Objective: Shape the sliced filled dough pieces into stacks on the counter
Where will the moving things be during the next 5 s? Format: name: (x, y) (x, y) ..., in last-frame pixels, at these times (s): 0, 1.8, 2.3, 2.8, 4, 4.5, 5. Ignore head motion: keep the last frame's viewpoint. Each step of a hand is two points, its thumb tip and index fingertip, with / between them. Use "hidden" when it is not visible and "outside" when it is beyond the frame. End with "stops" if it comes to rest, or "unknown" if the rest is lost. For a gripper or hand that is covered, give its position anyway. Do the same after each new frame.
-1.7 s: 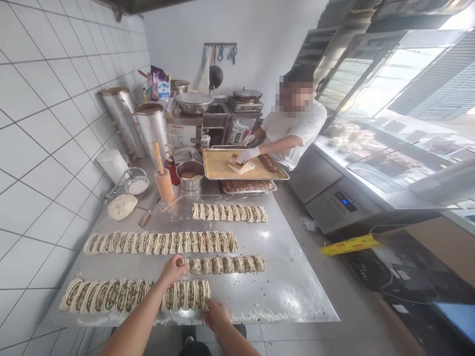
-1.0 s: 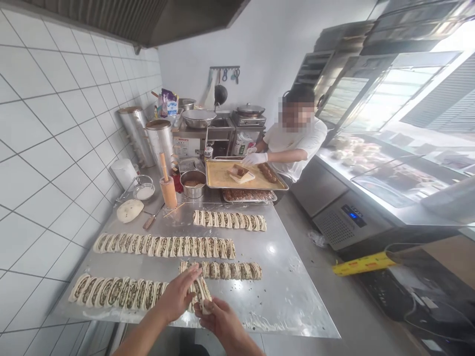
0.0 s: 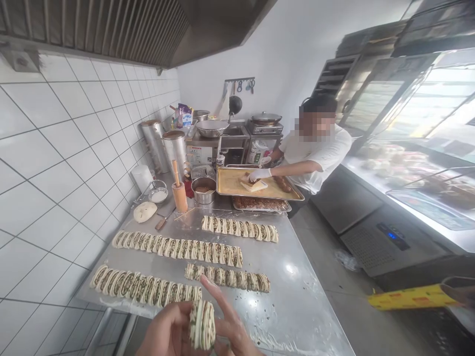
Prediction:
folded herb dough stack: (202, 324) (180, 271) stops
folded herb dough stack: (194, 294) (197, 313) (205, 314) (215, 316) (167, 265) (170, 264) (171, 271)
left hand: (188, 309)/(201, 310) (193, 307)/(204, 292) unknown
right hand: (213, 336)/(196, 329) (199, 318)/(191, 318) unknown

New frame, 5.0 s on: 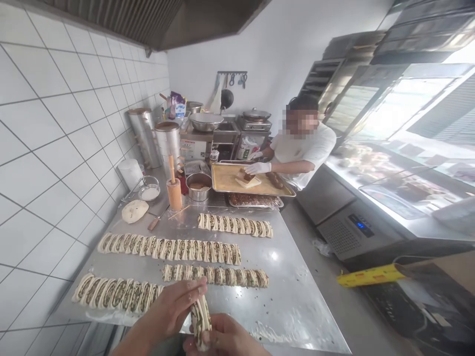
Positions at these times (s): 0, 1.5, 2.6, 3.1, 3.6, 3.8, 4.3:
folded herb dough stack: (200, 318) (264, 314) (273, 305) stops
folded herb dough stack: (175, 302) (175, 302) (178, 306) (200, 310) (241, 316) (245, 335) (249, 327)
left hand: (195, 303)/(207, 290) (280, 313)/(265, 304) (194, 307)/(194, 299) (228, 230)/(223, 221) (240, 329)/(257, 313) (236, 324)/(268, 315) outside
right hand: (203, 335)/(195, 337) (335, 334)/(318, 336) unknown

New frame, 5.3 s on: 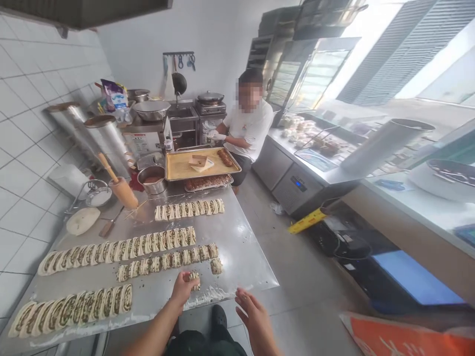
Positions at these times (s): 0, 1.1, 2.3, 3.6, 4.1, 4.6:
folded herb dough stack: (194, 281) (207, 265) stops
folded herb dough stack: (126, 298) (123, 295) (146, 296) (196, 271) (198, 268) (198, 268)
folded herb dough stack: (115, 301) (115, 301) (115, 301) (115, 301) (112, 295) (130, 299)
left hand: (204, 274)/(195, 273) (126, 290)/(127, 282) (147, 301)/(154, 306) (200, 268)/(196, 267) (118, 284)/(119, 280) (125, 284)/(127, 287)
right hand: (243, 288)/(237, 290) (218, 288)/(218, 290) (120, 329)/(126, 325) unknown

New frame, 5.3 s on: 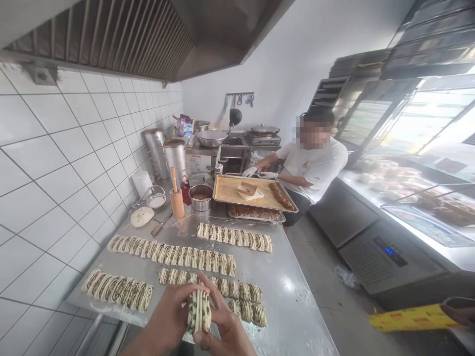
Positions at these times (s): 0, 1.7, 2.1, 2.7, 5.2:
folded herb dough stack: (199, 311) (222, 307) stops
folded herb dough stack: (145, 298) (145, 298) (144, 295) (184, 312) (211, 302)
left hand: (199, 298)/(211, 288) (214, 300)/(212, 300) (150, 296)/(154, 288) (171, 307)/(187, 286) unknown

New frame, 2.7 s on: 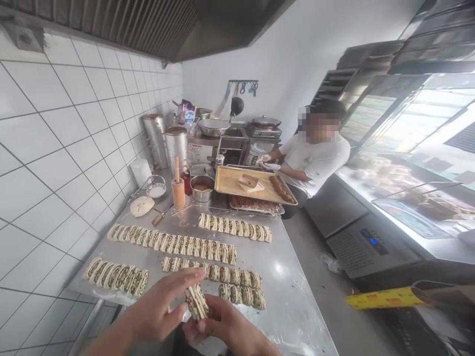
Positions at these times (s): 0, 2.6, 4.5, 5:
folded herb dough stack: (197, 302) (215, 288) stops
folded herb dough stack: (140, 283) hidden (198, 286) (205, 284)

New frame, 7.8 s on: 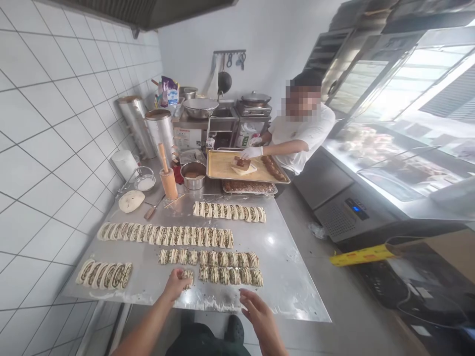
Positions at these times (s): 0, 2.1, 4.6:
folded herb dough stack: (125, 276) (200, 320) (176, 273)
folded herb dough stack: (114, 276) (114, 276) (135, 277)
left hand: (195, 277)/(188, 272) (202, 298)/(209, 292) (135, 268)/(134, 270)
right hand: (241, 292)/(238, 292) (197, 355)/(196, 341) (192, 290)/(193, 287)

